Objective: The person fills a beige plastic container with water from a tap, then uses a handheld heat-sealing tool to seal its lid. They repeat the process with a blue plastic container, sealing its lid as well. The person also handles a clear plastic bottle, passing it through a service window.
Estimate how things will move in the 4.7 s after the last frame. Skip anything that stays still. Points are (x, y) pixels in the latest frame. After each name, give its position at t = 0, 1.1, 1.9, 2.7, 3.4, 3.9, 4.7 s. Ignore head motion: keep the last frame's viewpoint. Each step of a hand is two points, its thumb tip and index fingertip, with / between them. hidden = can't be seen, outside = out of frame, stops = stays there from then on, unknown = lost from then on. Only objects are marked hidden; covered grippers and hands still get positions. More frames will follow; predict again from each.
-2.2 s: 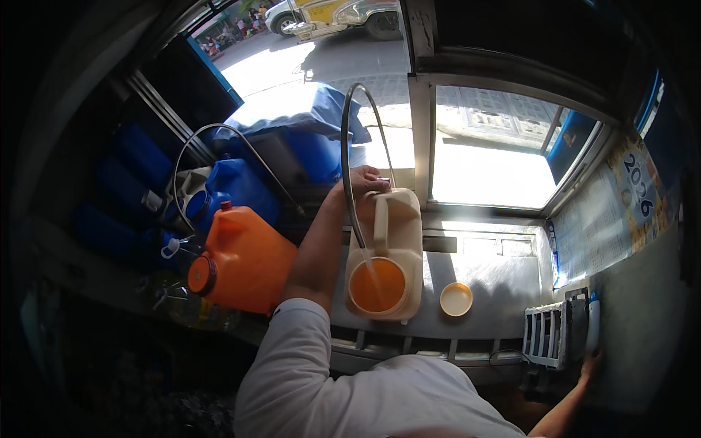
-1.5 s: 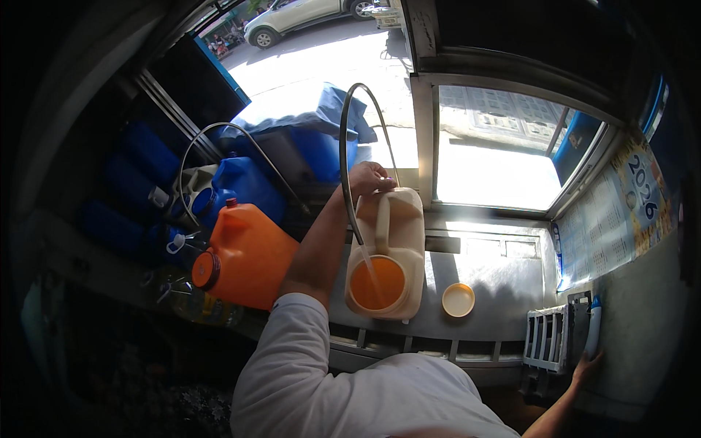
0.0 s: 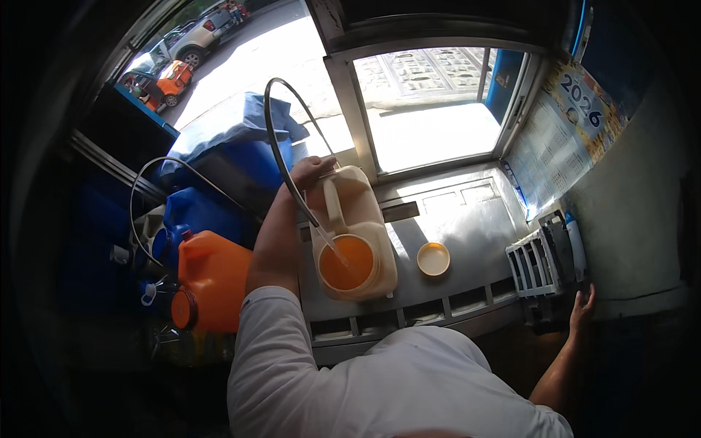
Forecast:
purple plastic shrink seal: hidden hidden hidden hidden (490, 320) (415, 311) (401, 302)
left hand: (334, 161)/(326, 174) (384, 340)/(376, 337) (386, 358)/(377, 356) (387, 357)/(379, 355) (487, 327)/(485, 320) (408, 315)/(408, 314) (395, 313)/(393, 315)
right hand: (580, 293)/(591, 284) (536, 306)/(535, 302) (538, 299)/(538, 296) (545, 298)/(547, 293) (503, 322)/(494, 318) (418, 309)/(418, 305) (405, 294)/(407, 295)

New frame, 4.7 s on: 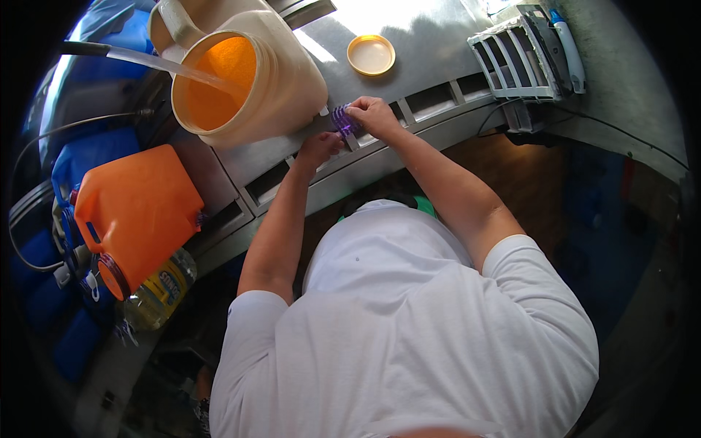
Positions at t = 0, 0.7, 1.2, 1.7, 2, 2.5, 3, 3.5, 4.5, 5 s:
white and blue heat gun: (570, 53) (570, 53) (564, 47) (536, 44) (419, 95) (383, 104) (381, 103) (379, 103) (376, 102) (372, 90)
purple plastic shrink seal: (345, 123) (323, 113) (321, 112) (319, 109) (327, 105) stops
left hand: (341, 138)/(340, 141) (318, 122)/(319, 122) (318, 121)/(318, 123) (317, 123)/(313, 122) (316, 116)/(319, 115) (306, 109)/(317, 116) stops
right hand: (346, 110)/(349, 111) (424, 69)/(430, 55) (562, 70)/(578, 66) (546, 78)/(529, 64) (443, 108)/(425, 100) (404, 107)/(386, 107) (400, 118)/(388, 106) (397, 114)/(386, 106) (394, 107)/(382, 103) (390, 96)/(377, 90)

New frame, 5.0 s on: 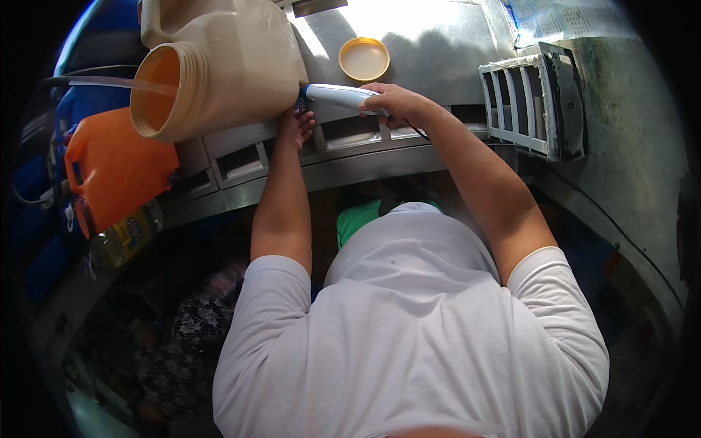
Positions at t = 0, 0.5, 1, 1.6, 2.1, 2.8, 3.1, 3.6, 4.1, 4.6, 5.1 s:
beige plastic water container: (219, 60) (219, 60) (219, 60) (219, 60) (219, 60) (219, 60) (219, 60) (219, 60) (219, 60) (224, 49) (228, 42)
white and blue heat gun: (344, 99) (334, 120) (308, 157) (325, 138) (335, 141) (333, 122) (404, 101) (583, 109) (589, 115) stops
left hand: (290, 99)/(303, 110) (289, 116)/(295, 119) (240, 209)/(245, 207) (234, 217)/(236, 211) (260, 194)/(261, 181) (311, 139)/(296, 101) (312, 137)/(297, 102) (320, 176)/(308, 150) (138, 144)/(126, 112) (205, 97)/(147, 49) (220, 101)/(144, 58)
right hand: (360, 108)/(355, 98) (349, 123)/(350, 118) (298, 188)/(312, 171) (316, 170)/(334, 150) (336, 176)/(350, 154) (352, 141)/(352, 115) (439, 129)/(430, 106) (586, 137)/(583, 124) unknown

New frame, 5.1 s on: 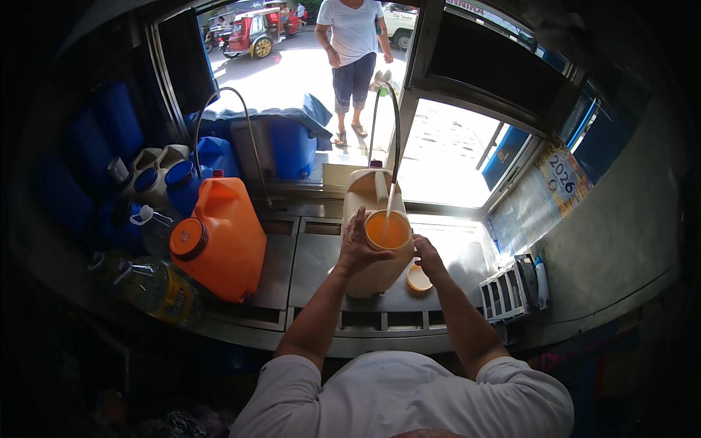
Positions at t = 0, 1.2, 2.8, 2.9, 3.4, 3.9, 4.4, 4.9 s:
clear bottle with yellow label: (159, 291) (166, 301) (489, 261) (492, 249) (487, 234) (488, 236) (490, 233) (495, 196)
metal-framed sliding window: (462, 155) (462, 155) (462, 155) (462, 155) (462, 155) (448, 166) (432, 169) (352, 142)
left hand: (393, 259)/(363, 205) (158, 324)/(182, 323) (448, 261)/(471, 271) (452, 251)/(472, 263) (463, 233)/(467, 254) (465, 238)/(467, 260) (465, 240)/(476, 261) (464, 219)/(478, 232)
right hand: (417, 239)/(412, 237) (129, 300)/(131, 295) (504, 233)/(510, 234) (505, 222)/(510, 223) (520, 168)/(520, 171) (505, 172)/(513, 170) (497, 176)/(497, 172) (504, 184)/(508, 183)

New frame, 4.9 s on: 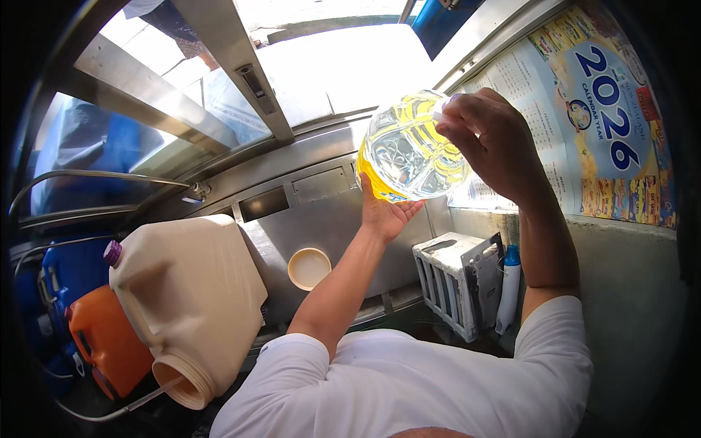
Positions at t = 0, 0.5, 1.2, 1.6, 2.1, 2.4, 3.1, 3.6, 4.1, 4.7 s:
clear bottle with yellow label: (414, 148) (332, 48) (278, 45) (278, 45) hidden hidden hidden hidden hidden hidden
clear bottle with yellow label: (111, 377) (111, 377) (111, 377) (111, 377) (114, 372) (113, 359) (186, 380) (309, 357) (393, 276) (316, 101)
left hand: (357, 171)/(399, 171) (290, 68)/(321, 85) (266, 360)/(253, 357) (220, 395)/(219, 393) (236, 417)/(234, 415) (221, 419)/(223, 414) (181, 406)/(193, 396) (278, 380)/(311, 381) (332, 296)/(383, 301) (269, 138)/(323, 122)
right hand: (440, 126)/(455, 119) outside (338, 75)/(336, 65) (265, 371)/(262, 363) (101, 405)/(93, 401) (99, 392)/(94, 385) outside outside (383, 397)/(388, 378) (292, 68)/(296, 59)

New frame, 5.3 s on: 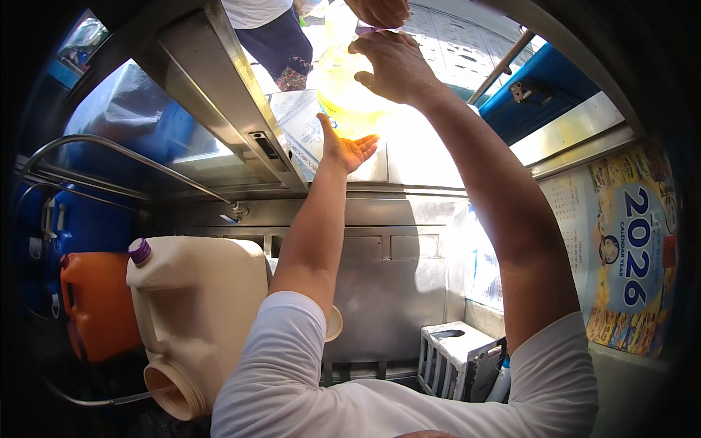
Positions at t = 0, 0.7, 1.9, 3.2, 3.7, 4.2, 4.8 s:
beige plastic water container: (197, 318) (197, 318) (197, 318) (197, 318) (197, 318) (201, 316) (227, 269)
metal-framed sliding window: (159, 126) (168, 147) (382, 118) (395, 116) stops
left hand: (318, 112)/(360, 128) (252, 197)/(221, 211) (271, 200)/(234, 202) (251, 403)/(246, 398) (193, 404)/(169, 367) (211, 392)/(140, 340) (211, 400)/(153, 351)
right hand: (358, 72)/(357, 50) (254, 136)/(227, 109) (542, 135)/(545, 116) (356, 361)/(358, 342) (259, 328)/(265, 310) (266, 306)/(271, 296) (254, 197)/(263, 197)

